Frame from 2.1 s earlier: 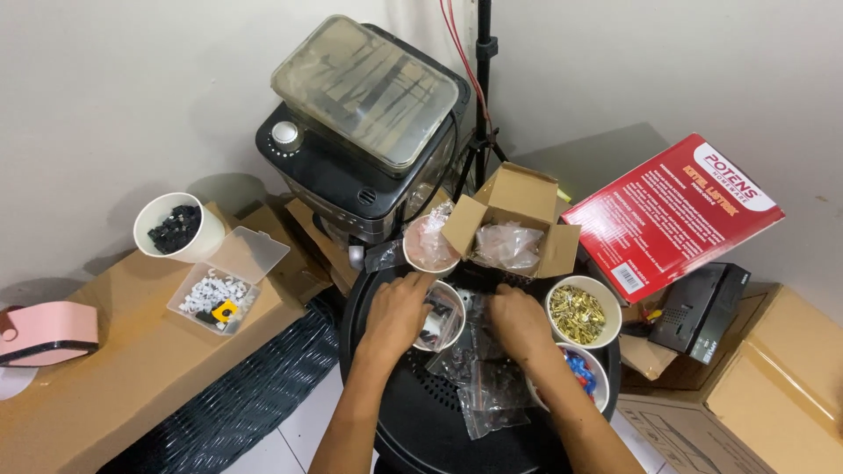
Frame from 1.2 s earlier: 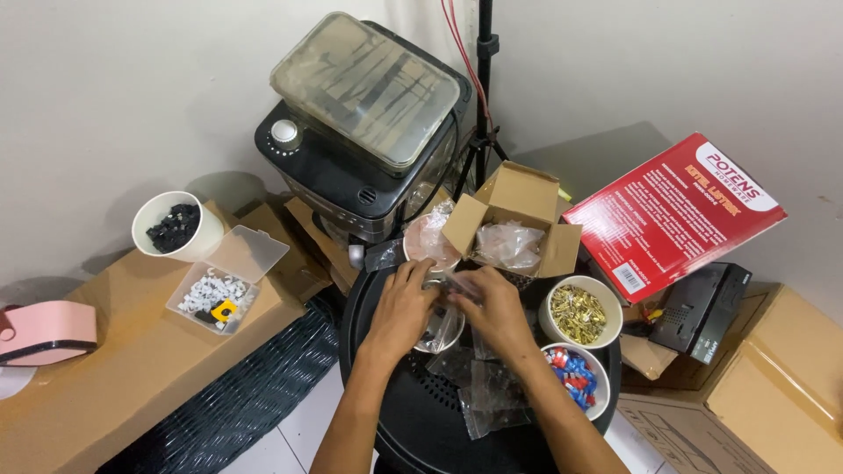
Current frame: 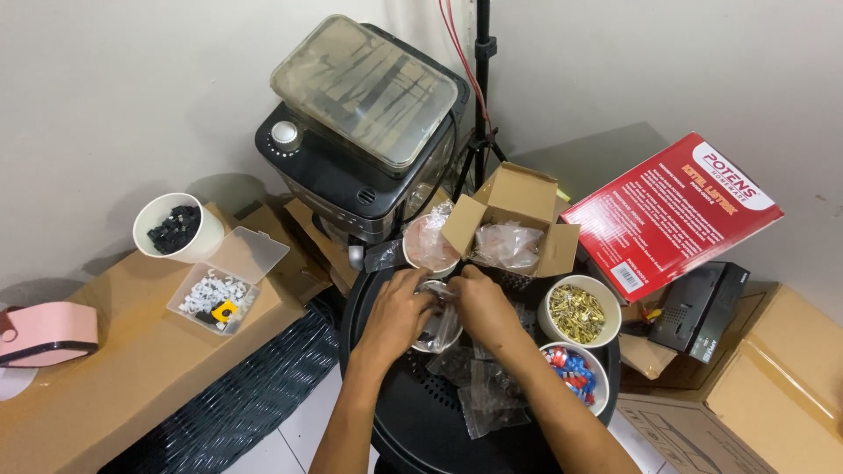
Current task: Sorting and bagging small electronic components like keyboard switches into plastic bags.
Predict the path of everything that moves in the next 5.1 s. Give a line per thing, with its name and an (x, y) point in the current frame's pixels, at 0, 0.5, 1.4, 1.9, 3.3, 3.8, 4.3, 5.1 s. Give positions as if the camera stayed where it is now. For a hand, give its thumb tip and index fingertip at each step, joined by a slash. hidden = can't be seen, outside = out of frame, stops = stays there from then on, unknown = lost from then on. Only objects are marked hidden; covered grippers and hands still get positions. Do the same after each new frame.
small clear plastic bag of parts: (439, 292) (439, 293) (437, 295) (445, 308) hidden hidden hidden hidden
small clear plastic bag of parts: hidden hidden hidden (481, 314) (454, 301) (425, 313) hidden hidden
left hand: (429, 312)/(432, 306) (432, 311)/(438, 308) (431, 313)/(435, 314) (425, 312)/(428, 297) (418, 312)/(417, 273) (415, 315)/(412, 290) (411, 308)/(412, 294) (406, 316)/(419, 266)
right hand: (456, 297)/(451, 296) (455, 289)/(451, 291) (451, 297)/(453, 295) (470, 306)/(465, 285) (476, 319)/(457, 279) (439, 319)/(428, 310) (426, 319)/(426, 314) (474, 363)/(454, 347)

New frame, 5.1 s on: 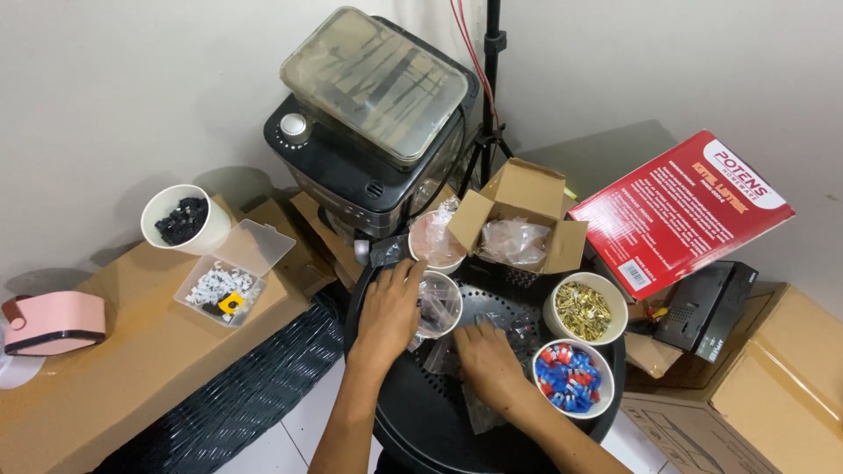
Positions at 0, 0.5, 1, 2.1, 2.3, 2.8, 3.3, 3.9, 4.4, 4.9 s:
small clear plastic bag of parts: (445, 357) (450, 349) (436, 307) (421, 297) (420, 298) (435, 301) hidden hidden hidden hidden
small clear plastic bag of parts: (497, 340) (497, 340) (497, 340) (497, 340) (497, 340) (497, 340) (494, 332) (487, 293) (454, 276) (433, 282)
left hand: (412, 310)/(424, 261) (428, 319)/(437, 285) (447, 360)/(428, 328) (425, 340)/(427, 338) (427, 339)/(428, 334) (436, 344)/(440, 295) (438, 340)/(440, 299) (439, 341)/(437, 302) (438, 340)/(432, 305) (437, 337)/(432, 308)
right hand: (478, 359)/(459, 342) (467, 364)/(468, 352) (446, 307)/(442, 291) (434, 309)/(431, 311) (435, 310)/(432, 308) (467, 288)/(460, 280) (510, 325)/(499, 313) (489, 305)/(494, 289) (451, 288)/(439, 268) (445, 277)/(442, 275)

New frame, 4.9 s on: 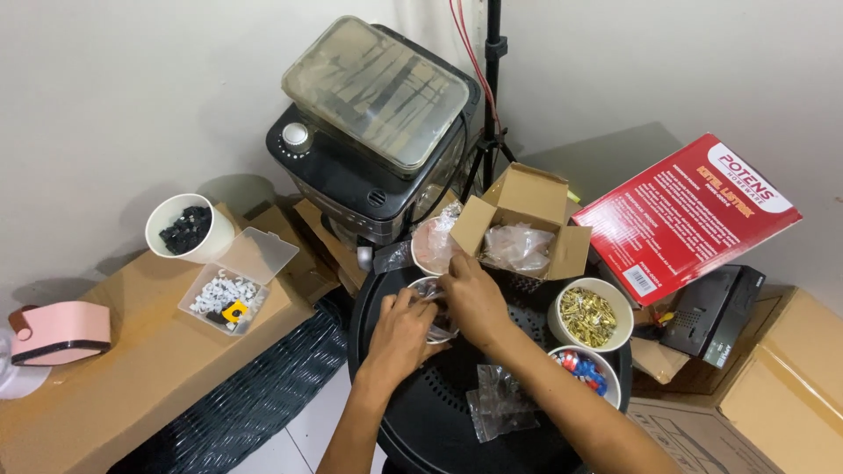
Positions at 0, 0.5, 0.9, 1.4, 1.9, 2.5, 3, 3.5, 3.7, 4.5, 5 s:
small clear plastic bag of parts: (503, 388) (503, 388) (503, 388) (503, 388) (503, 388) (498, 391) (487, 389) (495, 328) (498, 307) (445, 306) (432, 306)
white paper cup holding bagged parts: (432, 311) (431, 312) (431, 313) (432, 313) (432, 311) (433, 315) (433, 321) (444, 328) stops
left hand: (440, 345)/(434, 316) (444, 341)/(433, 320) (450, 344)/(433, 320) (454, 346)/(436, 317) (455, 353)/(434, 301) (469, 339)/(438, 292) (434, 375)/(445, 295) (471, 368)/(452, 297) (466, 348)/(454, 293) (454, 344)/(443, 326) (459, 344)/(438, 334)
right hand: (447, 285)/(445, 282) (436, 292)/(435, 290) (433, 297)/(434, 295) (430, 290)/(432, 287) (508, 369)/(500, 359) (492, 385)/(485, 373) (500, 391)/(472, 365) (497, 335)/(506, 336) (498, 315)/(500, 313) (450, 306)/(445, 301) (447, 313)/(446, 309)

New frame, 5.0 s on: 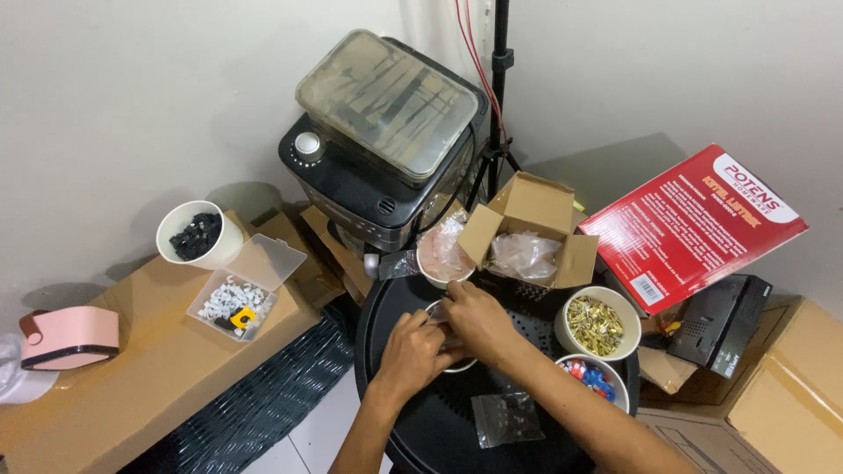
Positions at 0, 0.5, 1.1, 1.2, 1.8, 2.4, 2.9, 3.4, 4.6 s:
small clear plastic bag of parts: (440, 313) (438, 318) (449, 330) (447, 329) (448, 327) (449, 326) (465, 322) hidden hidden
small clear plastic bag of parts: (507, 419) (507, 419) (507, 419) (507, 419) (507, 419) (507, 419) (497, 419) (499, 430) (462, 308)
left hand: (466, 352)/(446, 341) (471, 360)/(446, 342) (467, 361)/(451, 329) (466, 358)/(449, 330) (468, 359)/(444, 341) (474, 362)/(451, 318) (475, 332)/(459, 309) (465, 352)/(464, 318) (463, 350)/(462, 314)
right hand: (454, 321)/(453, 317) (450, 315)/(451, 318) (453, 338)/(448, 317) (458, 334)/(456, 321) (443, 326)/(449, 327) (458, 355)/(449, 335) (509, 398)/(499, 384) (501, 426)/(506, 417) (480, 317)/(478, 319)

